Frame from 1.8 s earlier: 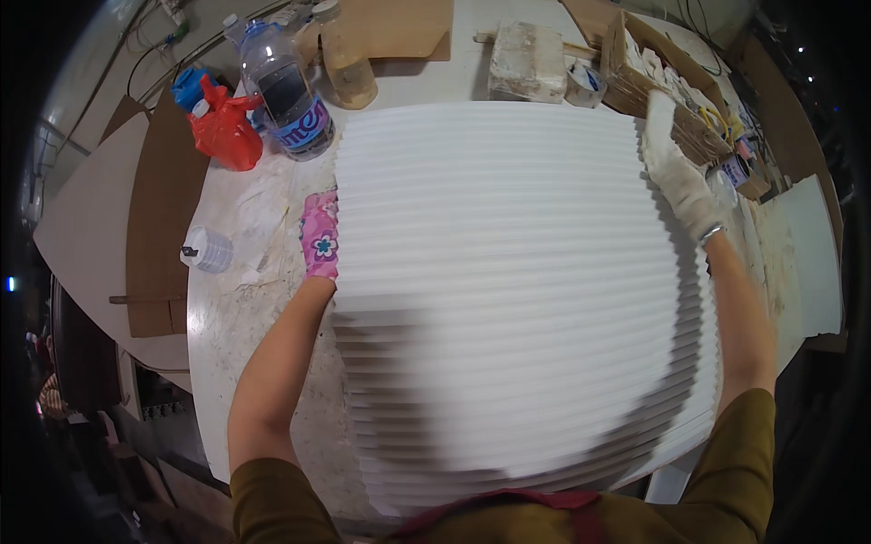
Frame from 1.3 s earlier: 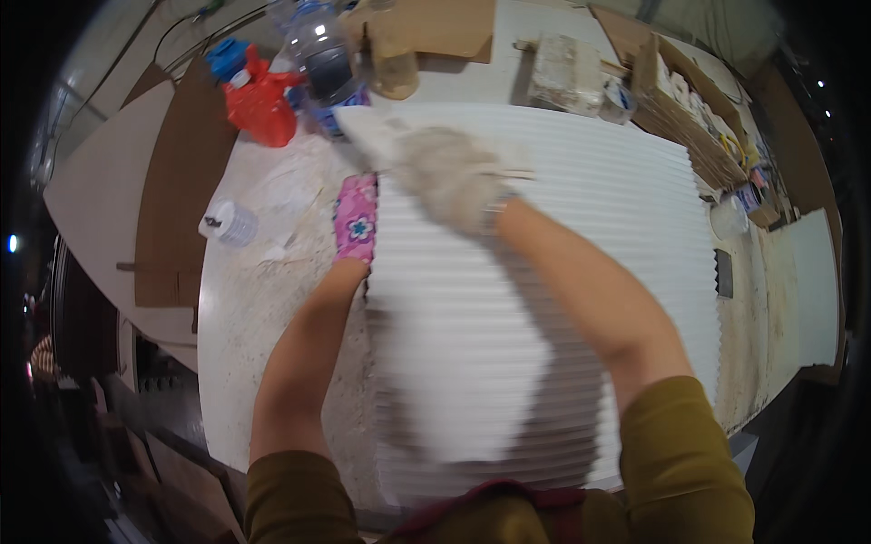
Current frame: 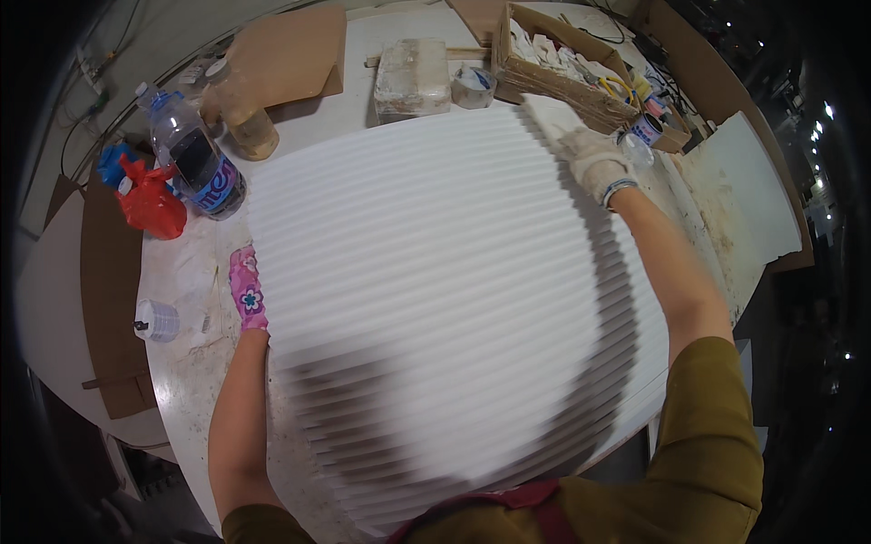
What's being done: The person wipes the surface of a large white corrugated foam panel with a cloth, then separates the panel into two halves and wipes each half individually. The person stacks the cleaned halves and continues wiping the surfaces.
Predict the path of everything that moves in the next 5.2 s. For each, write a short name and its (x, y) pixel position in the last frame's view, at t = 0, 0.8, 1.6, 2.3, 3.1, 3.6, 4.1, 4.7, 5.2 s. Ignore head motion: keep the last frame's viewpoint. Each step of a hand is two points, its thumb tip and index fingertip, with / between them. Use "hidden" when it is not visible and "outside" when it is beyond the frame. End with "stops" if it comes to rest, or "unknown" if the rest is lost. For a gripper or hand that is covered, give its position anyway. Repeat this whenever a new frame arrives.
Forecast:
white wiping cloth: (555, 122) (602, 139) (696, 297) (697, 237) (663, 232) stops
large stack of white slats: (442, 299) (444, 291) (459, 298) (481, 353) (469, 327) (484, 298) (461, 289) (506, 345) (492, 345)
left hand: (242, 260)/(246, 247) (235, 257)/(240, 243) (251, 233)/(253, 223) (463, 502)/(459, 469) (458, 481)/(454, 452) (341, 259)/(308, 201) (352, 160)/(322, 172) (359, 233)/(339, 221) (348, 222)/(336, 208)
right hand: (561, 147)/(564, 145) (589, 137)/(595, 131) (723, 316)/(729, 298) (701, 270)/(708, 251) (651, 315)/(648, 299) (589, 172)/(585, 141) (486, 134)/(504, 134) (580, 235)/(579, 188) (697, 315)/(699, 289)

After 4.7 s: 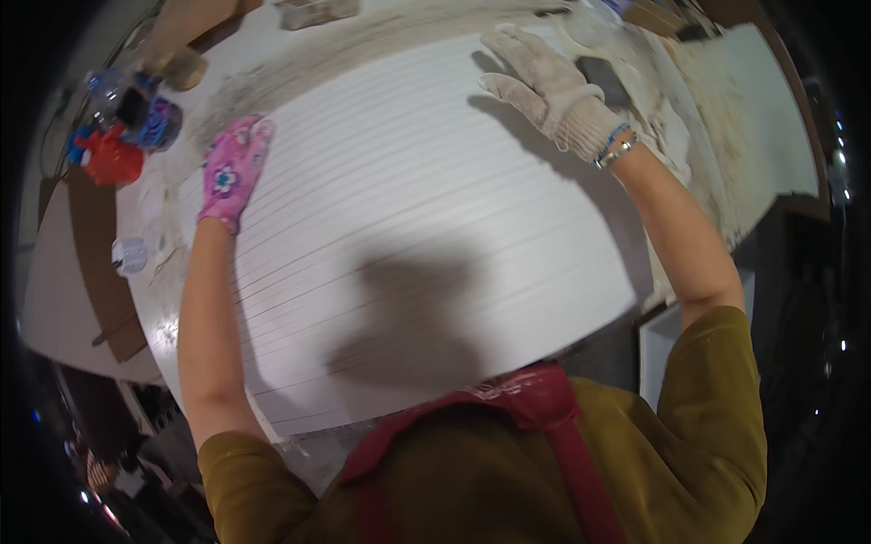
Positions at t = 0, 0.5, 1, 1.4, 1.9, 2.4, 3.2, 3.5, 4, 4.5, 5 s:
large stack of white slats: (429, 224) (437, 227) (395, 234) (387, 244) (391, 237) (380, 242) (367, 244) (374, 233) (378, 223) (371, 251) (383, 227)
left hand: (266, 126)/(256, 120) (262, 119)/(257, 109) (374, 255)/(335, 193) (432, 366)/(414, 327) (408, 182)/(373, 139) (500, 265)/(462, 205) (505, 369)/(463, 304) (504, 367)/(462, 302) (501, 353)/(460, 291) (496, 359)/(459, 293) (380, 109)/(343, 67)
right hand: (493, 91)/(496, 42) (673, 212)/(678, 181) (395, 52)/(405, 12) (369, 62)/(386, 46) (374, 60)/(386, 43) (382, 52)/(393, 38) (390, 39)/(392, 26) (403, 34)/(395, 19) (400, 30)/(402, 14) (396, 62)/(412, 39) (398, 76)/(407, 48)

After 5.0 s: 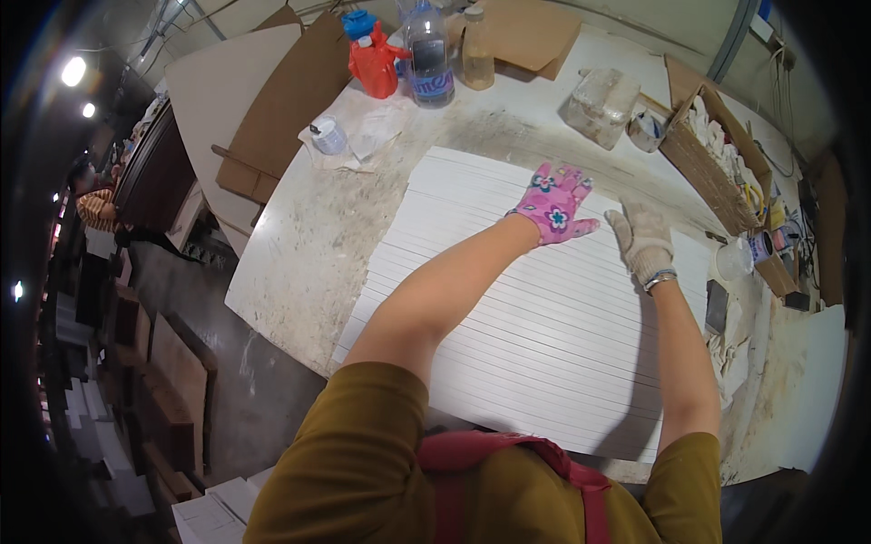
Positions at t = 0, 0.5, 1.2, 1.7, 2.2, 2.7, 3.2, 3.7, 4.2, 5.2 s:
white wiping cloth: (729, 347) (729, 347) (729, 347) (738, 357) (692, 215) (536, 181) (573, 228) (499, 142) (516, 158) (521, 213)
large stack of white slats: (524, 299) (516, 302) (538, 313) (546, 311) (538, 310) (531, 314) (524, 295) (518, 295) (521, 301) (509, 296)
left hand: (589, 227)/(584, 180) (474, 177)/(475, 157) (474, 154)/(470, 148) (472, 148)/(470, 139) (478, 152)/(468, 147) (468, 160)/(469, 149) (525, 277)/(540, 240) (461, 171)/(467, 162) (474, 190)/(478, 175) (471, 211)/(482, 197)
right hand: (612, 215)/(625, 201) (615, 216)/(627, 203) (691, 293)/(715, 266) (720, 371)/(732, 361) (670, 245)/(679, 241) (579, 207)/(580, 182) (651, 211)/(659, 209) (654, 210)/(661, 211) (658, 212)/(664, 209) (653, 214)/(668, 202)

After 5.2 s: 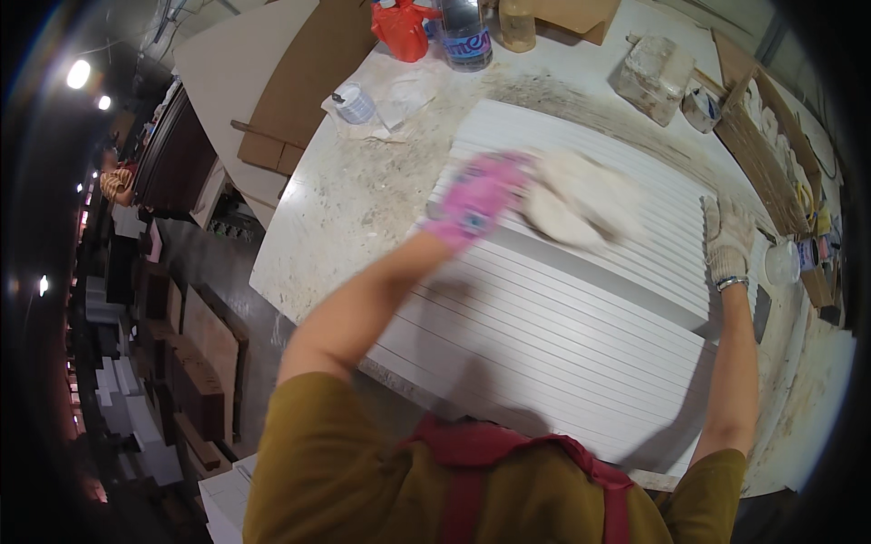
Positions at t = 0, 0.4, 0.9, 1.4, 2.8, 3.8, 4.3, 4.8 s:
white wiping cloth: (578, 200) (645, 248) (582, 229) (598, 157) (542, 283) (578, 360) (681, 205) (669, 205)
large stack of white slats: (551, 279) (562, 274) (562, 280) (565, 281) (552, 277) (553, 280) (586, 282) (591, 287)
left hand: (516, 188)/(528, 172) (622, 283)/(642, 263) (585, 275)/(590, 259) (631, 236)/(631, 202) (548, 287)/(569, 255) (497, 345)/(514, 336) (675, 181)/(666, 155) (581, 137)/(572, 128)
right hand: (708, 203)/(722, 191) (708, 200)/(722, 188) (712, 197)/(726, 188) (707, 213)/(725, 199) (704, 192)/(718, 187) (707, 194)/(722, 194) (696, 200)/(717, 187) (674, 212)/(685, 180)

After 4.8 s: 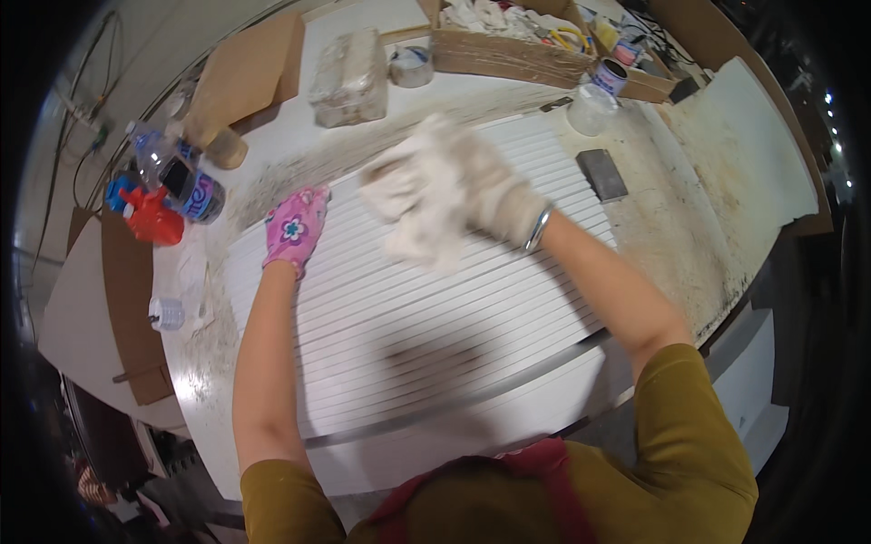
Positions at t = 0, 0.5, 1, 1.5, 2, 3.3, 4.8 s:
white wiping cloth: (419, 193) (454, 191) (656, 184) (670, 184) stops
large stack of white slats: (435, 299) (433, 299) (444, 293) (452, 289) (436, 310) (442, 347) (442, 342)
small bundle of white slats: hidden hidden hidden hidden hidden (380, 179) (388, 195)
left hand: (322, 198)/(315, 194) (316, 192)/(314, 202) (310, 183)/(306, 182) (329, 207)/(303, 199) (355, 266)/(327, 214) (356, 215)/(351, 141) (252, 214)/(237, 225)
right hand: (432, 191)/(421, 154) (460, 204)/(449, 202) (669, 195)/(678, 176) (612, 189)/(613, 166) (506, 237)/(508, 187) (498, 250)/(499, 207) (540, 114)/(553, 131)

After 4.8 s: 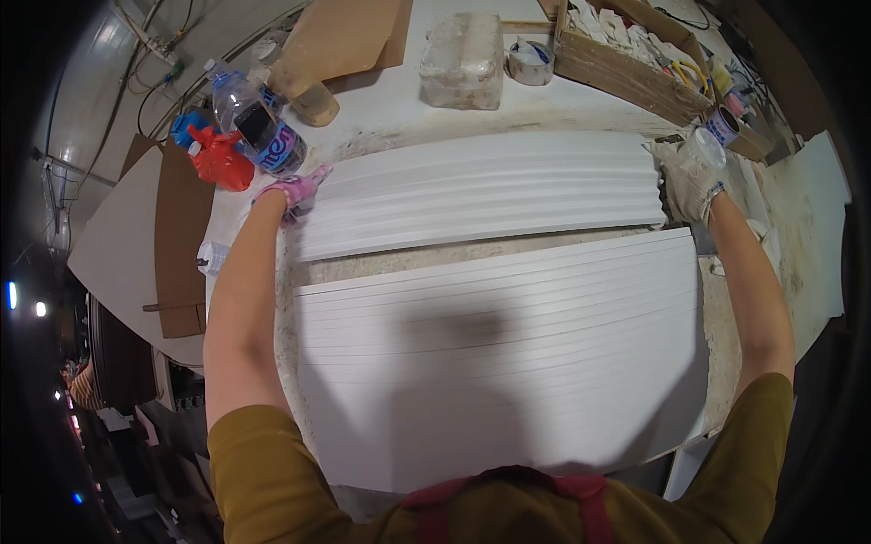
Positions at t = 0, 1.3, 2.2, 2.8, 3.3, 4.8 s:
large stack of white slats: (504, 360) (504, 360) (504, 360) (500, 373) (509, 384) (509, 384)
small bundle of white slats: (483, 190) (484, 123) (484, 131) stops
small bundle of white slats: hidden hidden hidden (504, 273) (515, 274) (478, 250)
left hand: (331, 177)/(312, 184) (284, 144)/(290, 137) (373, 204)/(342, 151) (451, 314)/(437, 230) (450, 323)/(464, 239) (325, 233)/(308, 239)
right hand: (652, 146)/(660, 167) (653, 160)/(651, 135) (641, 171)/(667, 119) (586, 372)/(593, 313) (699, 248)/(704, 223) (675, 232)/(664, 203)

